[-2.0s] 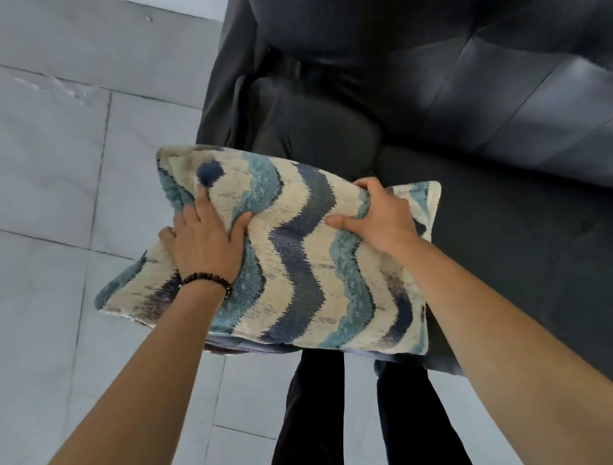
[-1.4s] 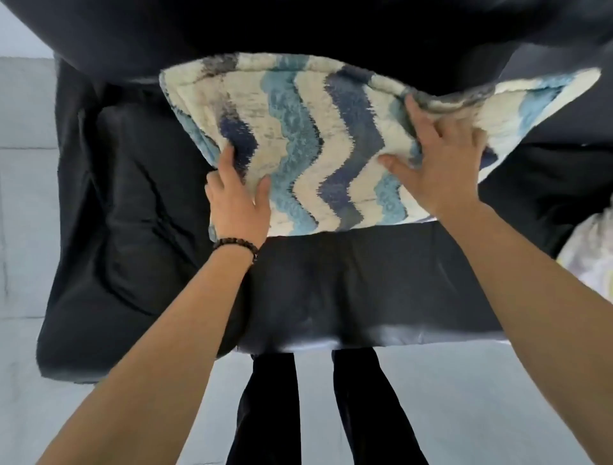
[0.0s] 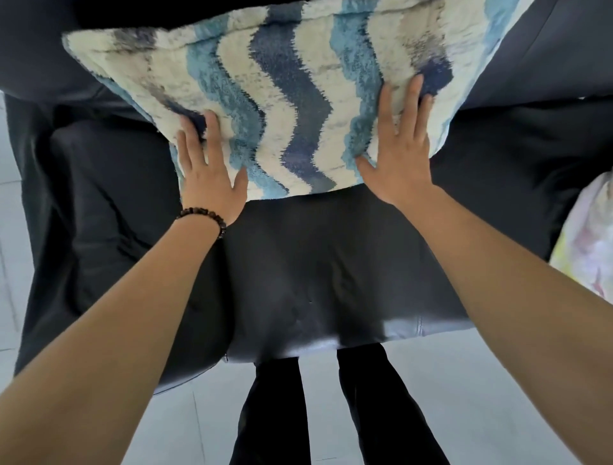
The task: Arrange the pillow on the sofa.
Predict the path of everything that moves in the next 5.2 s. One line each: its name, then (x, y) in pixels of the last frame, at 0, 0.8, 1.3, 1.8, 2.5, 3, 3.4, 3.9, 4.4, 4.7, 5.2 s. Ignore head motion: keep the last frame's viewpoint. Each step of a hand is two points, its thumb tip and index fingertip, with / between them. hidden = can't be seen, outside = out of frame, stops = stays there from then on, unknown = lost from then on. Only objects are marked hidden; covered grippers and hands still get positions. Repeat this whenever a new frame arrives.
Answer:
blue and cream wavy-striped pillow: (302, 101) (331, 92) (328, 94) (326, 108) stops
left hand: (244, 167)/(206, 114) (233, 123)/(214, 105) (243, 111)/(212, 74) unknown
right hand: (359, 155)/(390, 90) (433, 101)/(436, 80) (405, 110)/(435, 71) unknown

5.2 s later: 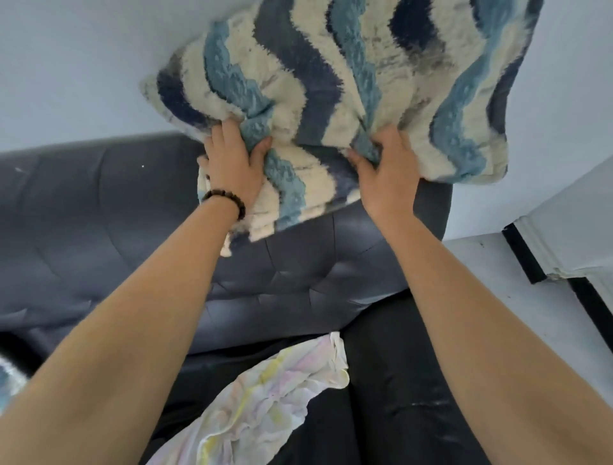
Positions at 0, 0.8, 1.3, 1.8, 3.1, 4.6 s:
blue and cream wavy-striped pillow with gray back: (335, 105) (171, 463) outside (137, 402) (176, 335) (197, 339)
white towel with pastel stripes: (263, 403) (263, 403) (263, 403) (263, 403) (263, 403) outside
left hand: (264, 138)/(235, 128) outside outside outside (66, 398)/(65, 360) (156, 387)/(159, 349)
right hand: (351, 150)/(370, 147) outside outside outside (158, 395)/(166, 371) (228, 419)/(257, 390)

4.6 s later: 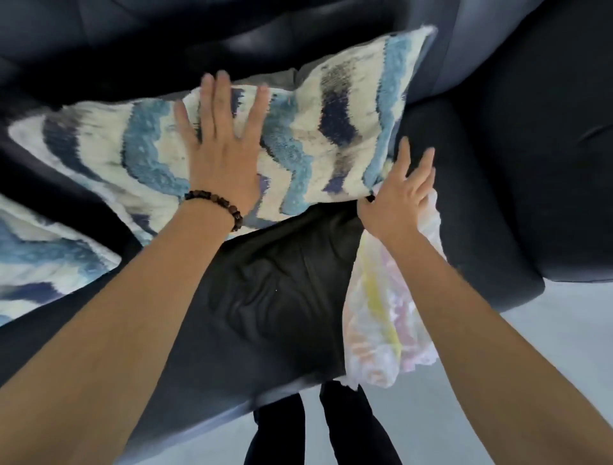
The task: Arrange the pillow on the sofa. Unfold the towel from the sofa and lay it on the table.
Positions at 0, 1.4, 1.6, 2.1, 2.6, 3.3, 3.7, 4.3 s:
blue and cream wavy-striped pillow with gray back: (254, 144) (241, 151) (232, 105) stops
white towel with pastel stripes: (391, 292) (395, 367) (395, 367) (395, 367) (395, 367) (398, 409) outside hidden
left hand: (254, 172)/(256, 83) (203, 208)/(201, 143) (236, 213)/(218, 167) (340, 402)/(331, 364) (364, 386)/(361, 366) (368, 404)/(360, 404) outside unknown
right hand: (364, 198)/(409, 142) (318, 141)/(343, 94) (351, 191)/(369, 157) (430, 413)/(437, 391) (393, 378)/(403, 361) (467, 412)/(468, 409) outside unknown

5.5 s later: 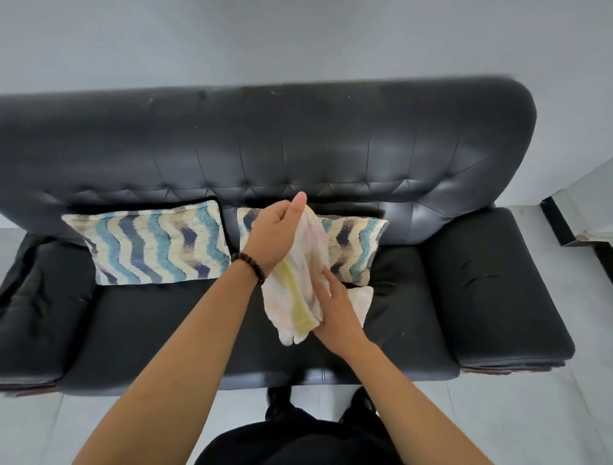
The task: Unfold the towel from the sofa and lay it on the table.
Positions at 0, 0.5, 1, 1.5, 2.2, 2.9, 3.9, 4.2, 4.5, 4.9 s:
white towel with pastel stripes: (299, 278) (294, 304) (300, 299) (284, 257) (284, 282) (279, 309) (300, 292) (317, 294) (339, 258) (332, 219)
left hand: (303, 196)/(284, 223) (281, 305)/(267, 277) (263, 256)/(258, 265) (218, 162)/(212, 164) (211, 262)/(194, 259) (254, 326)/(258, 329) (188, 266)/(190, 275) (198, 274)/(195, 275) (194, 208)/(200, 224) (156, 182)/(141, 198)
right hand: (300, 315)/(310, 272) (309, 265)/(312, 280) (316, 262)/(340, 237) (384, 240)/(380, 239) (447, 228)/(431, 219) (273, 341)/(286, 310) (417, 275)/(407, 267) (458, 296)/(467, 305) (520, 228)/(513, 235) (536, 235)/(533, 221)

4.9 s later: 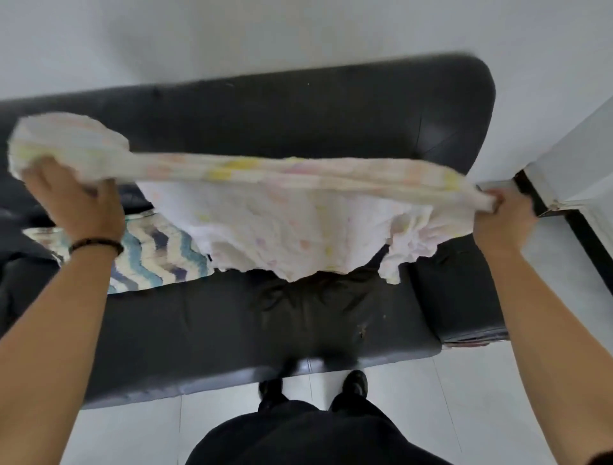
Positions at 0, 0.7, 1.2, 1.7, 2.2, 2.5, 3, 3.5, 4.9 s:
white towel with pastel stripes: (292, 209) (295, 313) (293, 258) (291, 181) (292, 265) (288, 279) (283, 267) (327, 199) hidden
left hand: (100, 186)/(87, 204) (172, 290)/(151, 304) unknown
right hand: (489, 208)/(487, 194) (482, 293)/(488, 293) unknown

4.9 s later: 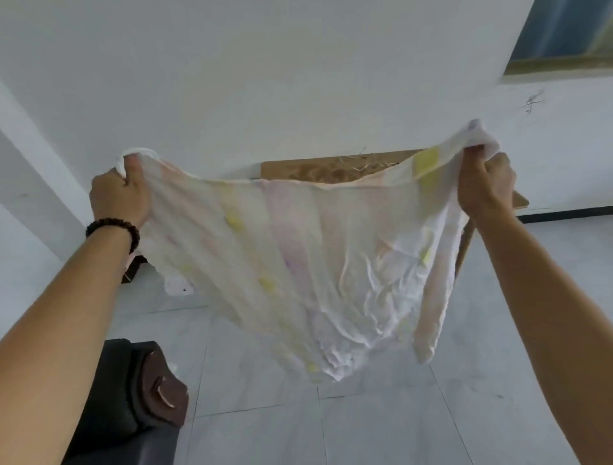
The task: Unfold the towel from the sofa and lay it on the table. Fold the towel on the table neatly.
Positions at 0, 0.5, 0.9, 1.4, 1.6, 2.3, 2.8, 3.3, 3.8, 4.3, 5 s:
white towel with pastel stripes: (311, 254) (344, 168) (345, 86) (348, 77) (354, 127) (361, 179) (349, 182) (328, 181) (311, 149) (329, 168) (327, 169)
left hand: (127, 155)/(140, 198) (242, 90)/(230, 103) outside/(224, 9) (262, 49)/(254, 62) (275, 151)/(270, 161) (301, 218)/(300, 222) (265, 187)/(256, 206) (259, 191)/(262, 199) (246, 122)/(246, 124) (256, 151)/(254, 150) (262, 189)/(261, 192)
right hand: (481, 135)/(463, 162) (466, 60)/(481, 76) outside (447, 30)/(452, 38) (429, 129)/(439, 130) (404, 203)/(406, 199) (317, 197)/(314, 196) (279, 203)/(277, 204) (275, 176)/(277, 179) (302, 177)/(299, 178) (275, 192)/(273, 186)

